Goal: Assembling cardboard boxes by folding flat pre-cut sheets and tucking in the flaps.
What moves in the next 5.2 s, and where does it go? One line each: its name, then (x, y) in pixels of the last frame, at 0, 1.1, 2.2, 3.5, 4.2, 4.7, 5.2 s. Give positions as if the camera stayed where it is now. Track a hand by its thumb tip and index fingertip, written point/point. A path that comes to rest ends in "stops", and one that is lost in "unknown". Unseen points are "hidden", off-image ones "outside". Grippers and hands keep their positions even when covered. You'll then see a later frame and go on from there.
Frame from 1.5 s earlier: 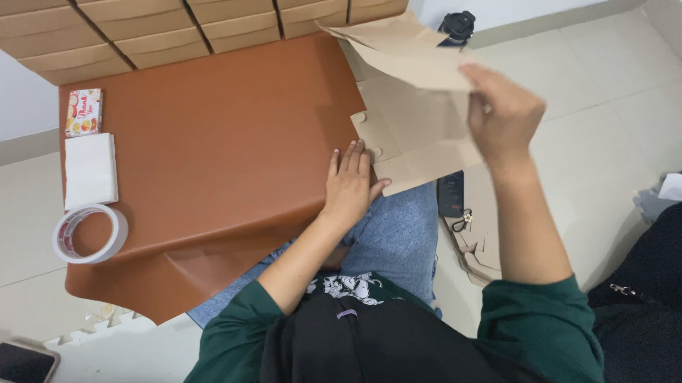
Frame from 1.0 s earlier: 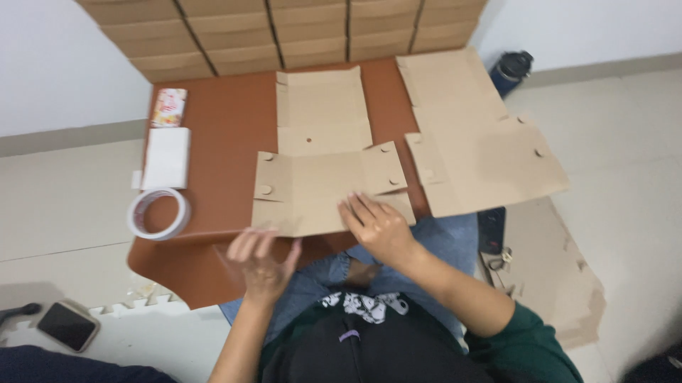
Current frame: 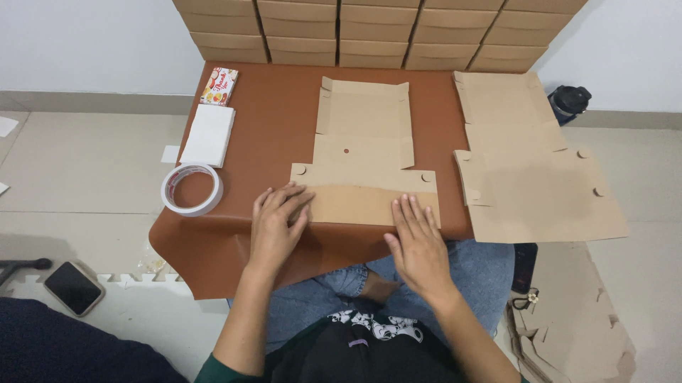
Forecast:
brown pre-cut cardboard box sheet: (364, 157) (364, 156) (362, 183) (348, 181) (328, 187) stops
left hand: (307, 211)/(314, 198) (324, 234)/(315, 185) (319, 192)/(310, 171) (287, 166)/(302, 152) (354, 194)/(347, 163) (354, 198)/(353, 182) (360, 212)/(353, 202)
right hand: (386, 233)/(392, 202) (399, 229)/(409, 194) (420, 198)/(423, 176) (359, 226)/(374, 199) (363, 210)/(369, 180) (360, 153)/(352, 133) (387, 210)/(382, 200)

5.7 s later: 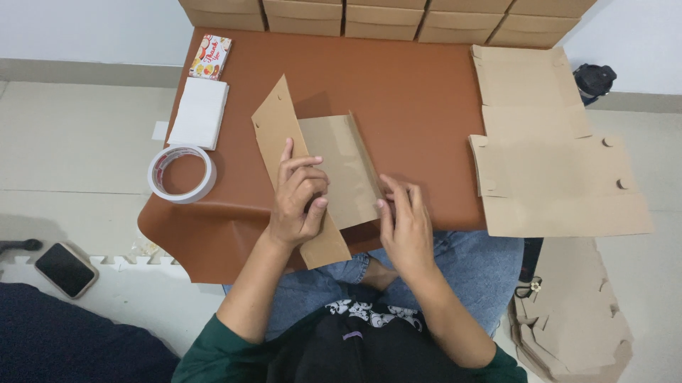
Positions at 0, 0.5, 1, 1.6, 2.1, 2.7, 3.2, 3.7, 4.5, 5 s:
brown pre-cut cardboard box sheet: (322, 172) (338, 172) (365, 170) (386, 164) (355, 168) (352, 170) (351, 168) (364, 117) (363, 132) (361, 130)
left hand: (328, 200)/(327, 196) (354, 182)/(345, 187) (387, 183)/(373, 186) (329, 176)/(326, 190) (338, 190)/(334, 134) (341, 187)/(353, 158) (336, 179)/(337, 136) (331, 172)/(338, 154) (365, 216)/(365, 200) (312, 201)/(274, 175)
right hand: (383, 203)/(380, 179) (387, 205)/(383, 200) (426, 200)/(427, 193) (459, 176)/(474, 155) (363, 198)/(347, 174) (368, 141)/(383, 117) (403, 210)/(391, 163) (423, 80)/(428, 66) (422, 211)/(436, 189) (374, 220)/(383, 192)

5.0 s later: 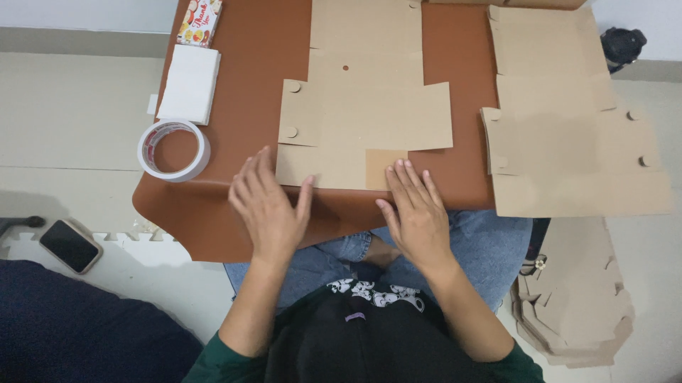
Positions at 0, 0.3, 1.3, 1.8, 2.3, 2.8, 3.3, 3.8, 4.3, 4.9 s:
brown pre-cut cardboard box sheet: (364, 101) (367, 102) (368, 94) (367, 91) (369, 86) (367, 85) (365, 110) (366, 114) (366, 108) (362, 123)
left hand: (312, 178)/(271, 150) (325, 188)/(302, 166) (334, 168)/(332, 117) (368, 148)/(354, 107) (353, 99)/(319, 61) (360, 82)/(342, 47) (341, 89)/(346, 55) (350, 80)/(332, 45) (368, 54)/(349, 24) (358, 43)/(348, 18)
right hand: (377, 199)/(388, 169) (378, 198)/(389, 170) (393, 175)/(401, 135) (362, 153)/(388, 111) (382, 108)/(404, 77) (378, 87)/(387, 65) (391, 79)/(388, 79) (400, 86)/(415, 55) (384, 56)/(410, 32) (402, 23)/(411, 17)

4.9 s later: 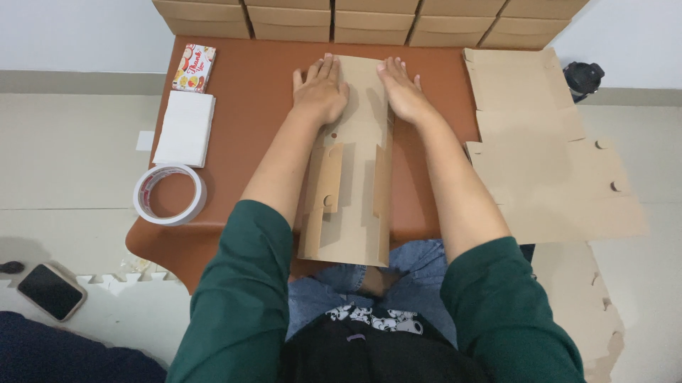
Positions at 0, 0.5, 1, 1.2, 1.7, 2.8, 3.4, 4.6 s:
brown pre-cut cardboard box sheet: (350, 155) (352, 145) (336, 138) (329, 139) (348, 137) (344, 143) (342, 143) (351, 147)
left hand: (343, 84)/(332, 60) (304, 87)/(275, 74) (266, 132)/(236, 128) (341, 163)/(338, 120) (371, 200)/(373, 199) (392, 208)/(384, 214) (396, 214)/(393, 210) (381, 231)/(363, 236)
right hand: (381, 67)/(390, 59) (425, 234)/(444, 190) (451, 130)/(446, 120) (448, 156)/(441, 137) (429, 200)/(435, 206) (400, 206)/(397, 204) (406, 193)/(393, 193) (423, 183)/(400, 198)

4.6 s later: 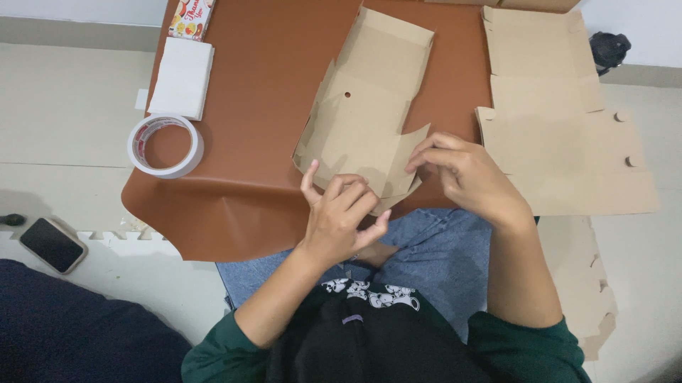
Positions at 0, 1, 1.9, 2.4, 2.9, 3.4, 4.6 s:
left hand: (390, 207)/(371, 211) (356, 193)/(352, 184) (350, 191)/(344, 191) (350, 182)/(347, 185) (346, 181)/(347, 183) (348, 181)/(348, 179) (351, 189)/(345, 184)
right hand: (439, 159)/(413, 174) (374, 191)/(377, 197) (370, 192)/(366, 199) (377, 196)/(362, 193) (366, 199)/(361, 201) (361, 197)/(359, 200) (360, 172)/(363, 184)

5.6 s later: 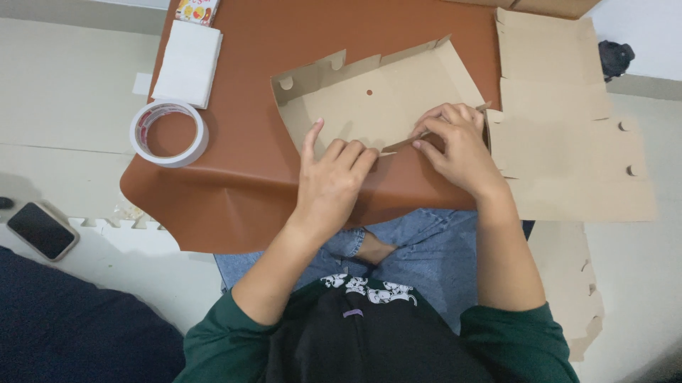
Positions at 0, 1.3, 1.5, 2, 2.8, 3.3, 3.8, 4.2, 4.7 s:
brown pre-cut cardboard box sheet: (382, 104) (362, 117) (362, 117) (363, 117) (365, 114) (364, 110) (370, 112) (376, 128) (383, 124)
left hand: (366, 156)/(372, 152) (360, 169)/(363, 175) (361, 169)/(364, 173) (360, 167)/(359, 177) (357, 160)/(350, 177) (359, 161)/(356, 158) (338, 159)/(339, 144) (313, 193)/(340, 179) (345, 150)/(335, 154)
right hand: (415, 147)/(414, 139) (380, 154)/(369, 156) (377, 154)/(367, 155) (375, 157)/(367, 157) (376, 159)/(372, 161) (376, 147)/(364, 153) (398, 154)/(388, 157) (422, 148)/(405, 132) (396, 196)/(387, 194)

